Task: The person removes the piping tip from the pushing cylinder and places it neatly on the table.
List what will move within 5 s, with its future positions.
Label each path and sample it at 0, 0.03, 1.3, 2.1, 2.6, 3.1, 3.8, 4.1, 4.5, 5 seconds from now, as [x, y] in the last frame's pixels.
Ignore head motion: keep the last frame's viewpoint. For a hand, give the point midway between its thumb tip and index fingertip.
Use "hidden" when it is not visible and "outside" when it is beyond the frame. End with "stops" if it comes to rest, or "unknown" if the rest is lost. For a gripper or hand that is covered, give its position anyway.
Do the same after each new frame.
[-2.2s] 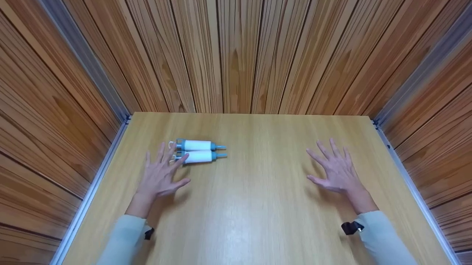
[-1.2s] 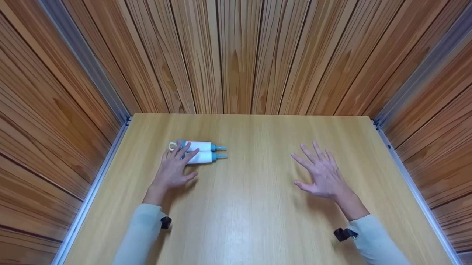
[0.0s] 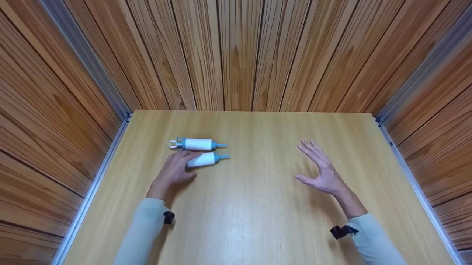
white piping cylinder with plunger: [199, 160] [200, 160] [203, 162] [211, 164] [223, 165] [232, 164] [242, 163] [243, 161] [247, 163] [249, 166]
blue screw collar: [217, 158] [217, 157] [220, 160] [230, 162] [243, 163] [253, 162] [263, 162] [265, 161] [269, 162] [272, 165]
long blue piping tip: [225, 157] [225, 157] [228, 158] [238, 162] [251, 163] [262, 162] [274, 162] [276, 161] [280, 163] [283, 166]
left hand: [202, 163] [202, 163] [205, 164] [212, 165] [223, 167] [233, 166] [243, 166] [245, 164] [248, 166] [250, 168]
right hand: [301, 162] [301, 162] [303, 160] [292, 163] [285, 164] [277, 166] stops

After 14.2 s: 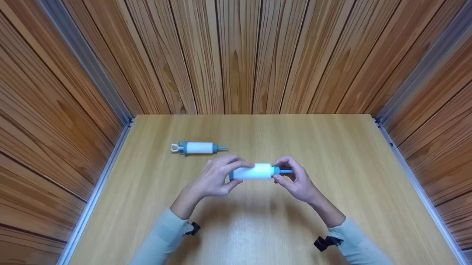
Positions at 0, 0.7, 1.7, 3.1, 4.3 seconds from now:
white piping cylinder with plunger: [251, 172] [251, 172] [244, 161] [235, 167] [233, 173]
left hand: [252, 175] [251, 175] [245, 164] [235, 169] [234, 174]

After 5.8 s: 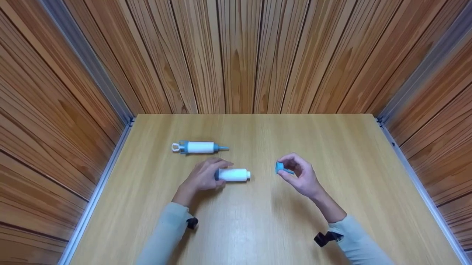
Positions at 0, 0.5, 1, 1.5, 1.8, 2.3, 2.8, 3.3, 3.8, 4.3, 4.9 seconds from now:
blue screw collar: [280, 167] [279, 167] [277, 166] [272, 163] [268, 163] [263, 163] [261, 164] [259, 162] [255, 158] stops
long blue piping tip: [288, 171] [288, 170] [285, 168] [280, 167] [276, 167] [270, 167] [268, 168] [267, 165] [262, 160] stops
left hand: [233, 174] [236, 169] [244, 164] [252, 160] [256, 161] [261, 163] [263, 164] [261, 161] [257, 157] stops
right hand: [283, 168] [282, 168] [280, 168] [275, 165] [271, 165] [267, 165] [263, 165] [265, 163] [268, 162] stops

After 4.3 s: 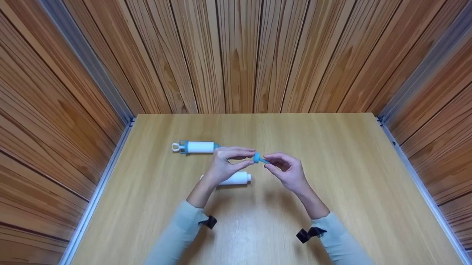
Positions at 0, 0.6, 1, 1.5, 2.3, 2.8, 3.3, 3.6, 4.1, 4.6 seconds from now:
blue screw collar: [256, 158] [256, 158] [256, 158] [260, 158] [260, 159] [258, 158] [263, 159] [263, 159] [266, 157] [270, 156]

